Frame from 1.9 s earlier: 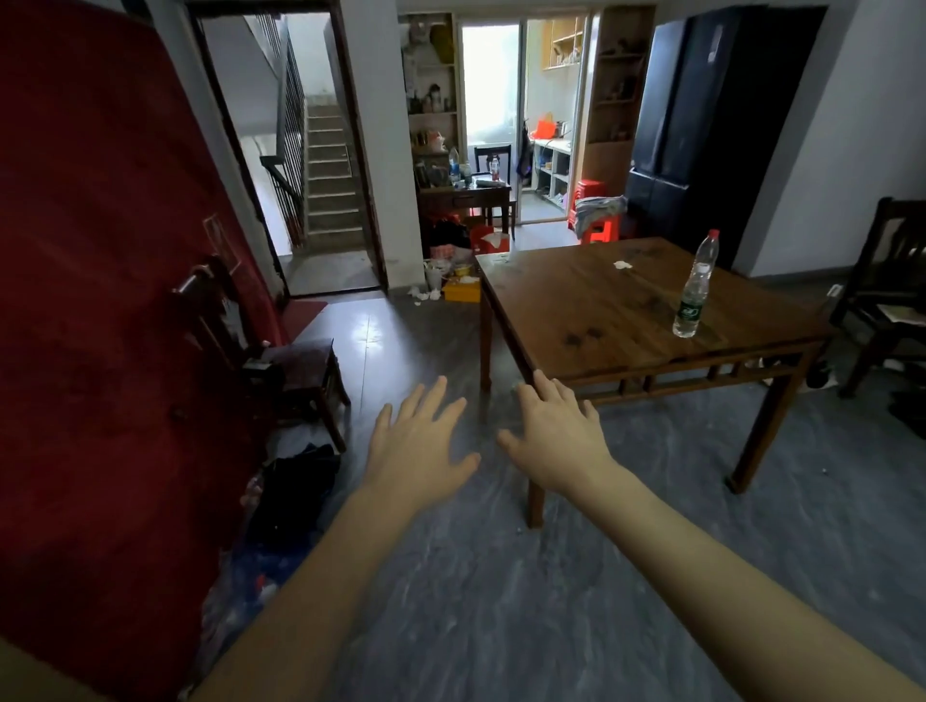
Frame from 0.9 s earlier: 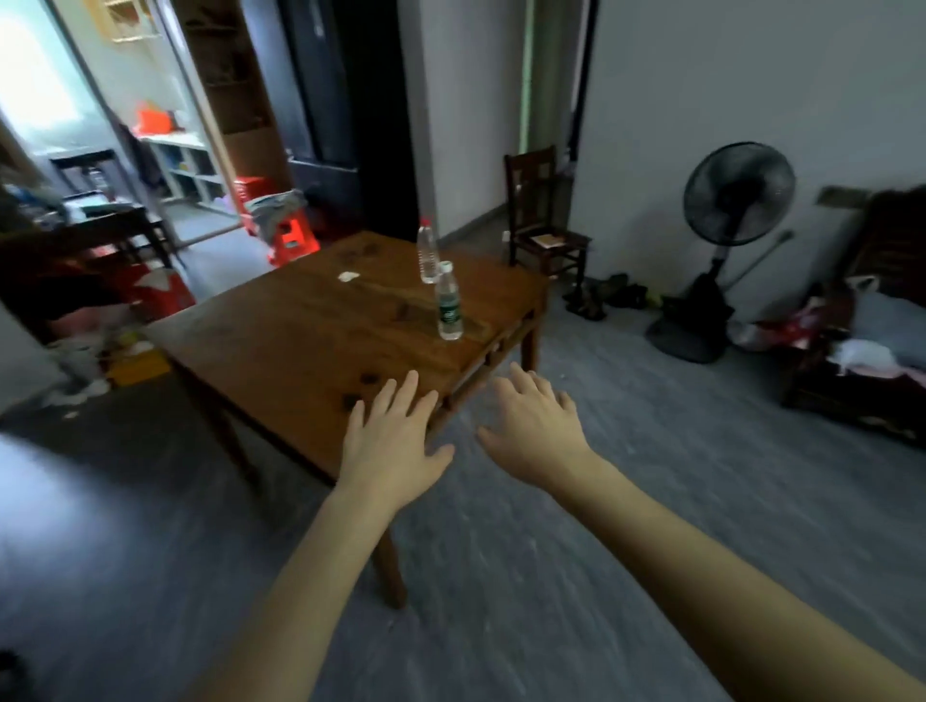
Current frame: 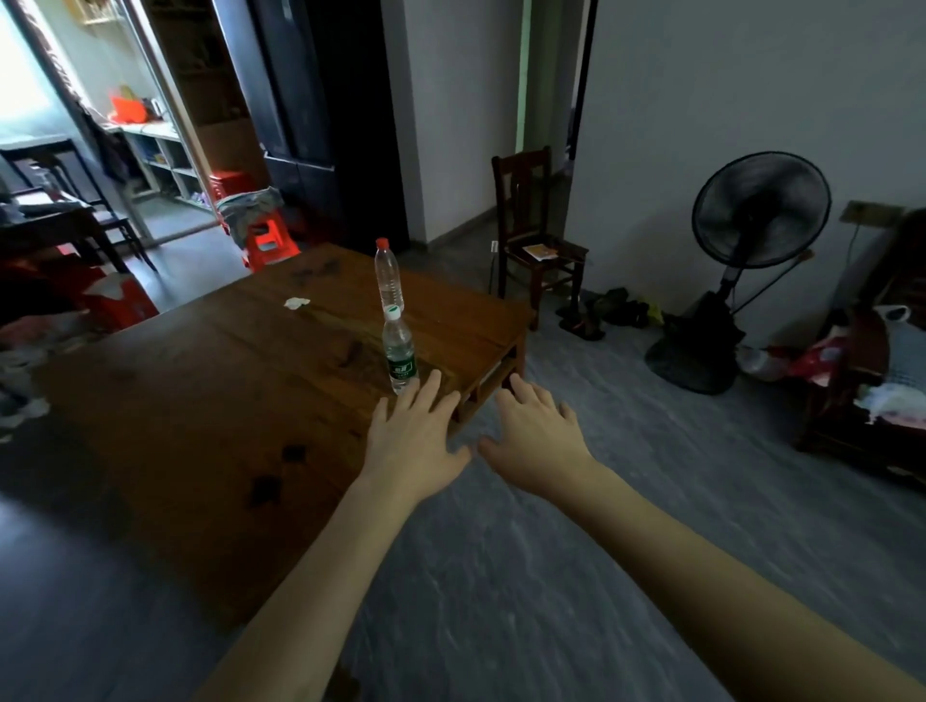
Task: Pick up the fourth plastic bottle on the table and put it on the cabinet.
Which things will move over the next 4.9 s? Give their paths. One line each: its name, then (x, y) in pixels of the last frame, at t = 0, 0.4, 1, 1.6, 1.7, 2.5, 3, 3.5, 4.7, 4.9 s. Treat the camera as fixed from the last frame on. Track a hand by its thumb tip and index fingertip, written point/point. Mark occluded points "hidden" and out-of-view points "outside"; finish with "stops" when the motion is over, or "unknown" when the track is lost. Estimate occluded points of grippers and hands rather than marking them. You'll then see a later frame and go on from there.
clear plastic bottle with green label and white-green cap: (399, 352) (399, 352) (399, 352) (399, 352) (399, 352) (389, 334) (377, 288) (349, 287) (280, 390) (385, 485)
left hand: (472, 437)/(459, 382) (455, 360)/(439, 328) (400, 336)/(377, 321) (394, 350)/(367, 335) (398, 353)/(370, 337) (409, 336)/(386, 317) (398, 291)/(373, 269) (372, 288)/(345, 268) (300, 372)/(248, 376) (390, 457)/(346, 479)
right hand: (475, 431)/(491, 394) (447, 354)/(459, 327) (413, 315)/(413, 299) (417, 345)/(412, 324) (418, 346)/(412, 325) (415, 343)/(408, 340) (405, 316)/(389, 339) (386, 317)/(371, 346) (274, 429)/(308, 481) (341, 527)/(399, 575)

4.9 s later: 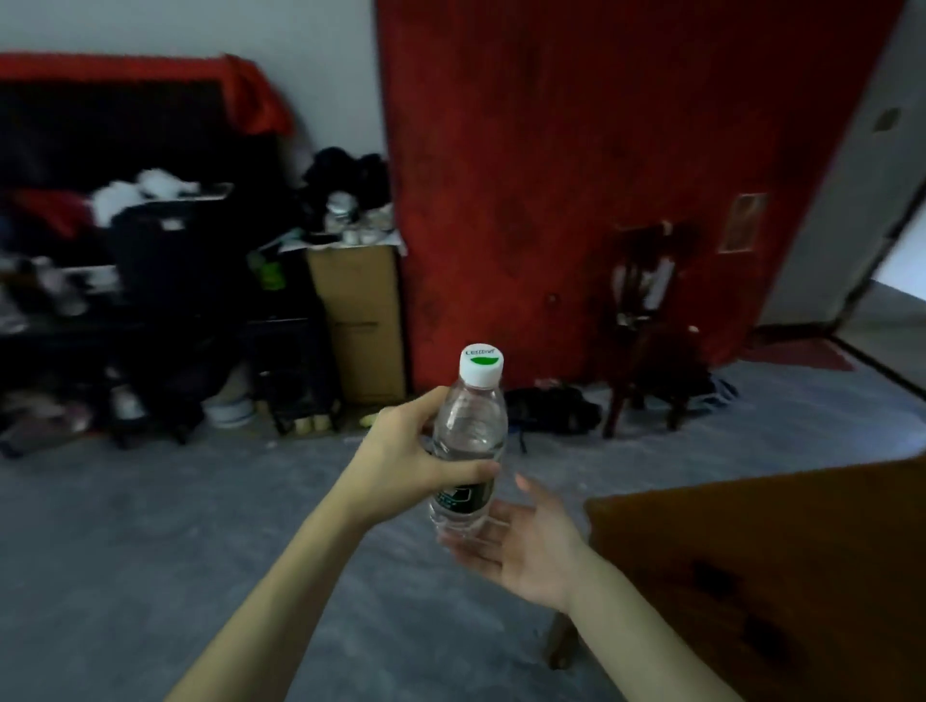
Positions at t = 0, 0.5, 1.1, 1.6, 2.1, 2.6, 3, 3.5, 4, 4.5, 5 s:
clear plastic bottle with green label and white-green cap: (469, 444) outside outside outside outside outside outside outside outside outside outside
left hand: (493, 468)/(482, 415) (23, 603)/(1, 536) outside outside outside outside outside outside outside outside outside
right hand: (510, 474)/(465, 514) (142, 562)/(92, 645) outside (11, 599)/outside outside outside outside outside outside outside outside

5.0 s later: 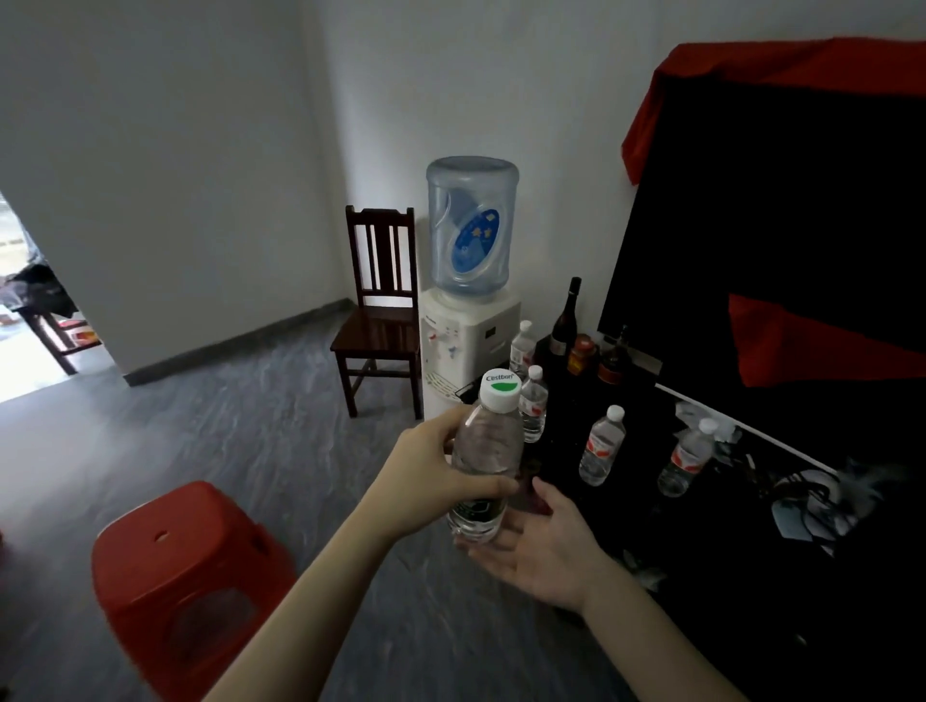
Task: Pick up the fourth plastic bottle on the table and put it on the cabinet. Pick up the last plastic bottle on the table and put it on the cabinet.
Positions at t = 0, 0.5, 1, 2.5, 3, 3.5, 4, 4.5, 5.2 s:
clear plastic bottle with green label and white-green cap: (486, 457) (471, 359) (462, 298) (489, 356) (496, 370) (495, 370) (495, 370) hidden hidden
left hand: (511, 488)/(502, 425) (486, 373)/(481, 338) (469, 308)/(470, 283) (486, 361)/(499, 349) (494, 374)/(506, 364) (490, 356)/(510, 343) (530, 317)/(555, 300) (628, 408)/(683, 380) outside
right hand: (527, 483)/(481, 523) (500, 393)/(466, 426) (487, 334)/(457, 355) (513, 388)/(492, 390) (515, 392)/(502, 395) (522, 349)/(516, 358) (552, 302)/(567, 306) (630, 427)/(688, 440) outside

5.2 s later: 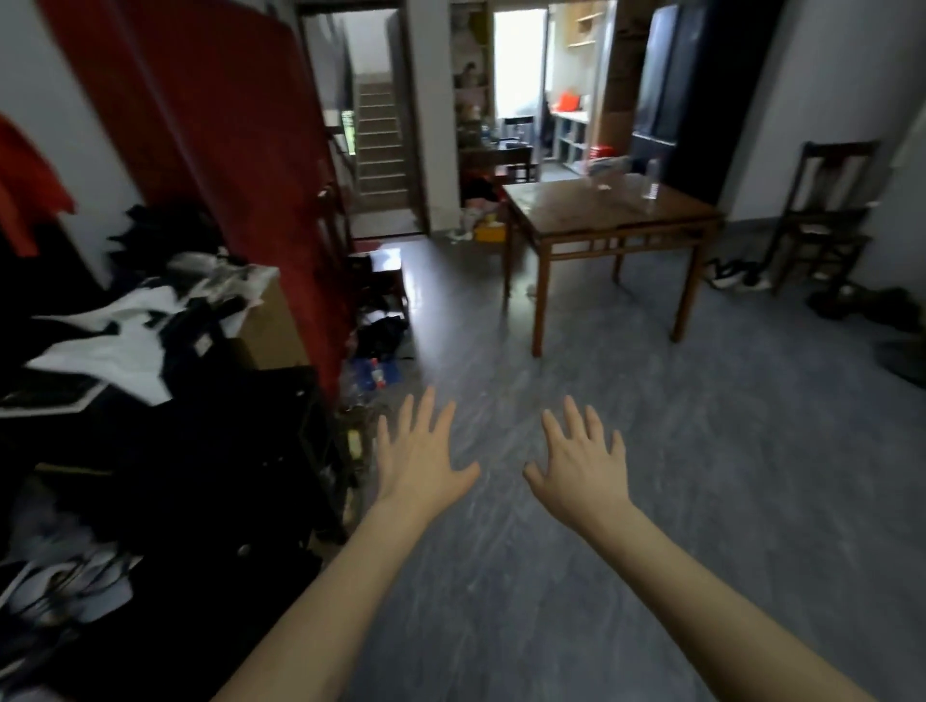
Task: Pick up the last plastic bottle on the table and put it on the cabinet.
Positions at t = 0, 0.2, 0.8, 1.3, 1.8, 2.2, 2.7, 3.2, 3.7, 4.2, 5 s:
left hand: (480, 459)/(447, 393) (512, 443)/(482, 375) (586, 416)/(568, 356) (655, 338)/(637, 294) (644, 285)/(626, 257) (639, 245)/(627, 223) (661, 224)/(654, 208) (680, 197)/(670, 185) (663, 190)/(659, 182) (666, 181)/(666, 173) (673, 165)/(671, 156)
right hand: (524, 459)/(547, 405) (555, 461)/(590, 410) (626, 415)/(662, 381) (685, 332)/(711, 309) (662, 286)/(682, 267) (653, 248)/(671, 234) (688, 218)/(704, 209) (704, 193)/(717, 187) (687, 185)/(695, 180) (689, 176)/(695, 173) (686, 168)/(688, 164)

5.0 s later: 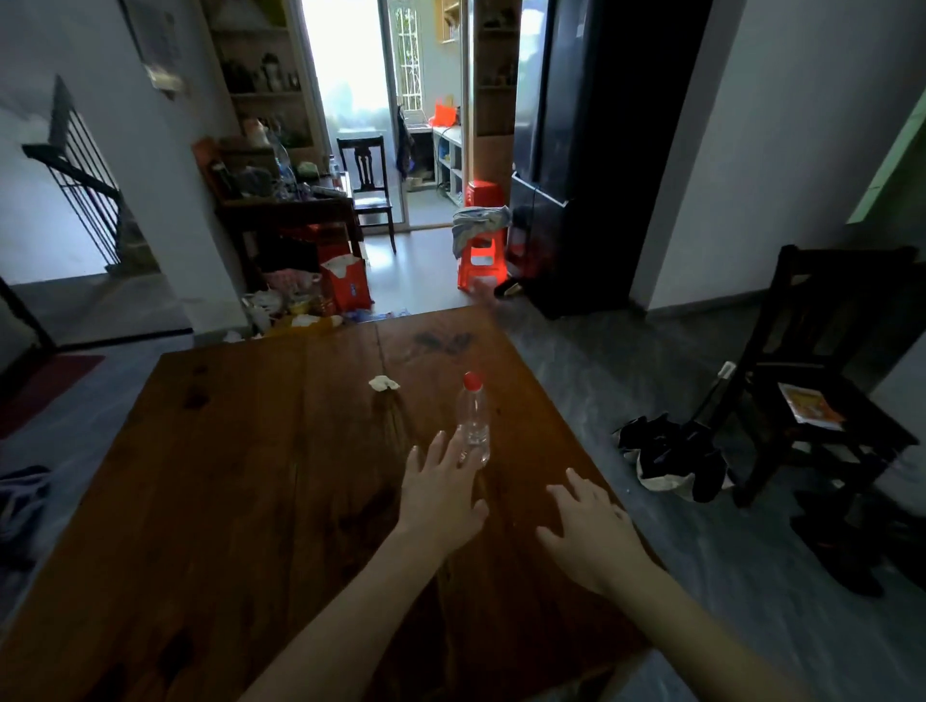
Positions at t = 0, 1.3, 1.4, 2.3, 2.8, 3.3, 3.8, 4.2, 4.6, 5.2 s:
clear plastic bottle with red cap: (473, 420) (475, 421) (475, 413) (398, 427) (187, 622) outside hidden hidden hidden hidden
left hand: (487, 496)/(484, 437) (483, 395)/(485, 379) (482, 387)/(483, 370) (408, 401)/(396, 370) (211, 598)/(192, 545) outside unknown
right hand: (533, 522)/(546, 474) (498, 431)/(501, 406) (501, 431)/(504, 407) (407, 435)/(397, 460) (243, 603)/(234, 651) outside outside unknown

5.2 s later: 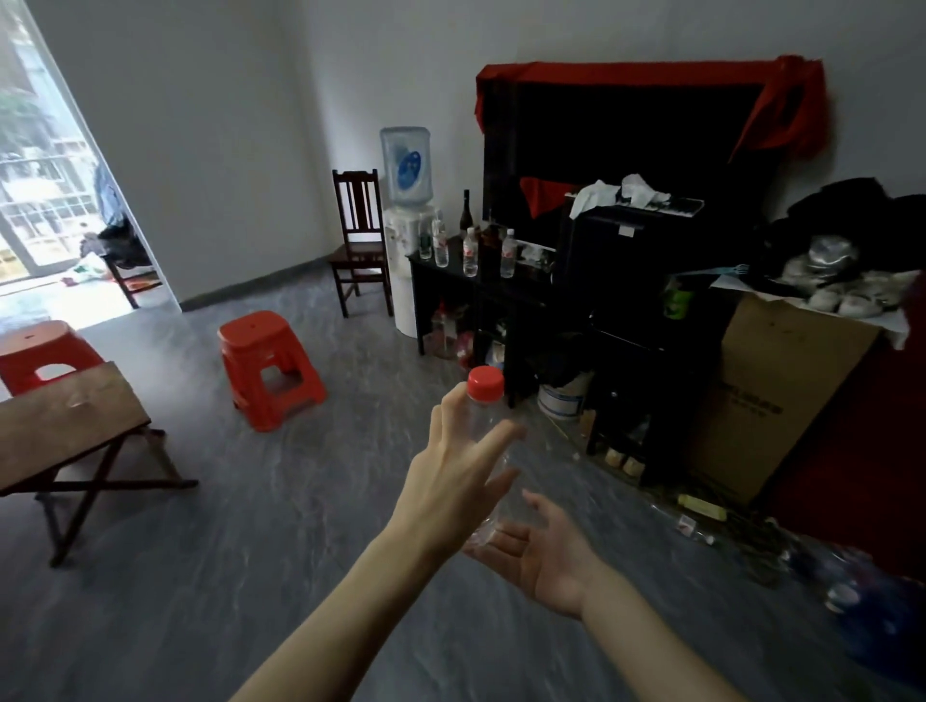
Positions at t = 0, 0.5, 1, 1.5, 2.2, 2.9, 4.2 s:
clear plastic bottle with red cap: (485, 454) (448, 338) (403, 263) (405, 234) (410, 201) (414, 175) (456, 202)
left hand: (521, 479)/(518, 436) (475, 353)/(471, 317) (423, 274)/(419, 246) (421, 242)/(419, 220) (422, 206)/(419, 191) (423, 179)/(423, 168) (453, 208)/(463, 200)
right hand: (512, 494)/(474, 534) (474, 375)/(448, 406) (424, 297)/(405, 321) (426, 264)/(409, 289) (425, 225)/(412, 243) (430, 195)/(418, 211) (469, 225)/(459, 234)

